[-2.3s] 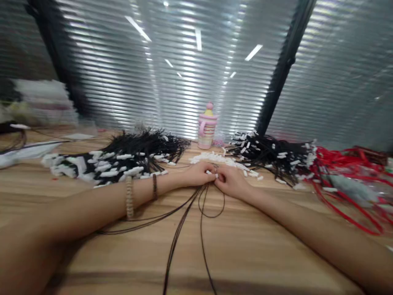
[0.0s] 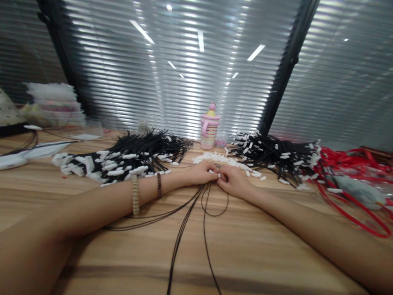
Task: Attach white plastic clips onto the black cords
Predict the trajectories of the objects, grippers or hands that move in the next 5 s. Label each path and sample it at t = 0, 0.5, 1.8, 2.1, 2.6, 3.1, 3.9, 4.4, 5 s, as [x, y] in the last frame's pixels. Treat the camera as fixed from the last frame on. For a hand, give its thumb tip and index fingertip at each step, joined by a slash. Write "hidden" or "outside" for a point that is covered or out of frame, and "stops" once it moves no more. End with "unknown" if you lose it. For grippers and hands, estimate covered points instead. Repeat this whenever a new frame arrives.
bunch of black cords with white clips: [200, 192] [199, 185] stops
left hand: [219, 176]/[221, 180] [218, 169]/[214, 172] [218, 168]/[216, 169] [217, 168]/[216, 170] [215, 166]/[216, 166] [213, 166]/[213, 167] stops
right hand: [221, 179]/[225, 182] [224, 162]/[228, 165] [257, 137]/[254, 137] [255, 132]/[253, 132] [226, 161]/[225, 166] [225, 168]/[225, 176] [223, 170]/[224, 176] stops

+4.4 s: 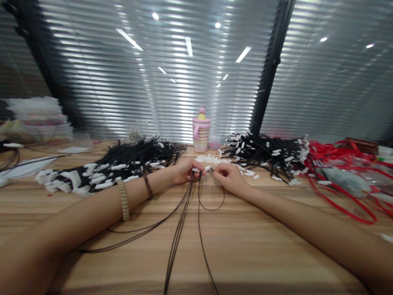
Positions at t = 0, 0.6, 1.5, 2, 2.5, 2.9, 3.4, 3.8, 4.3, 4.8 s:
right hand: [215, 173]/[217, 179] [214, 173]/[218, 179] [245, 144]/[247, 148] [217, 165]/[219, 172] [215, 173]/[216, 178] [215, 172]/[216, 177] [213, 170]/[215, 172] stops

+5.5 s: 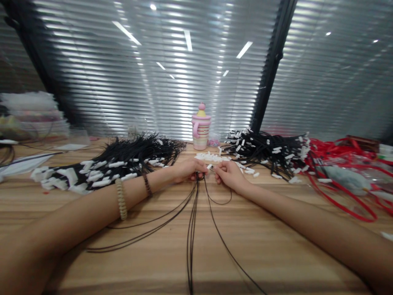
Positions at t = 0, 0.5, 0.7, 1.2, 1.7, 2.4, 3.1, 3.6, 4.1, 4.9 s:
bunch of black cords with white clips: [196, 186] [195, 188] [195, 188] [193, 184] [194, 170] [195, 186] [196, 186] [195, 183] stops
left hand: [211, 171]/[206, 174] [212, 177]/[205, 180] [213, 176]/[207, 180] [210, 169]/[206, 172] [205, 147]/[206, 148] [210, 175]/[209, 179] [210, 171]/[209, 176] [209, 166]/[206, 168] stops
right hand: [214, 169]/[215, 173] [214, 171]/[215, 175] [214, 170]/[215, 173] [211, 167]/[214, 171] [221, 172]/[220, 172] [218, 172]/[211, 170] [242, 119]/[232, 120] [218, 159]/[219, 165] [216, 167]/[214, 173] [216, 165]/[214, 170]

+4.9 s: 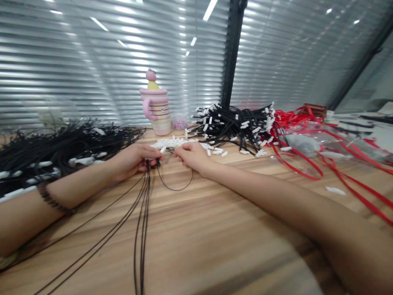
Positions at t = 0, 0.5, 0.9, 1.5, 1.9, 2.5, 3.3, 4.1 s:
bunch of black cords with white clips: [147, 178] [146, 178] [148, 180] [145, 183] [146, 183] [146, 184] [148, 183] [145, 186]
left hand: [163, 156]/[162, 160] [164, 156]/[162, 160] [164, 157]/[162, 161] [163, 161]/[162, 166] [163, 162]/[162, 167] [163, 163]/[163, 168] [165, 163]/[163, 169] [165, 168]/[162, 173]
right hand: [176, 152]/[174, 159] [179, 151]/[176, 156] [178, 154]/[176, 158] [176, 160]/[175, 166] [176, 160]/[175, 166] [176, 161]/[175, 166] [175, 158]/[175, 162] [174, 161]/[176, 168]

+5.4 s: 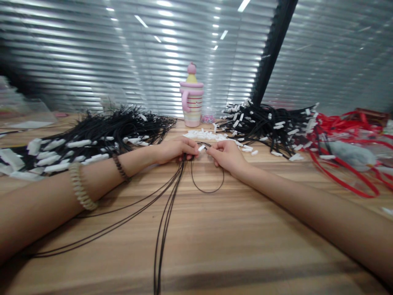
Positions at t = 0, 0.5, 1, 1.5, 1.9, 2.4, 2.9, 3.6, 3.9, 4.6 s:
bunch of black cords with white clips: [181, 169] [182, 168] [181, 170] [183, 171] [182, 174] stops

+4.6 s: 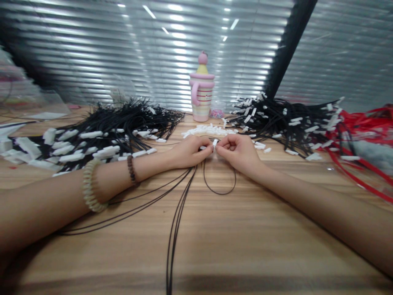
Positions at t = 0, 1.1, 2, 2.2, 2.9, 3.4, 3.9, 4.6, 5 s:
bunch of black cords with white clips: [193, 172] [192, 164] [193, 164] [193, 164] [192, 167] [185, 164] [181, 164] [179, 173] [178, 174]
left hand: [213, 148]/[212, 156] [213, 142]/[212, 149] [214, 142]/[212, 150] [215, 144]/[211, 153] [215, 151]/[207, 157] [209, 147]/[200, 155] [200, 208]/[210, 195] unknown
right hand: [218, 148]/[217, 151] [220, 141]/[221, 148] [221, 141]/[223, 150] [221, 142]/[224, 150] [219, 145]/[220, 151] [216, 143]/[218, 148] [229, 201]/[228, 206] [222, 217]/[219, 222] [222, 217]/[221, 226]

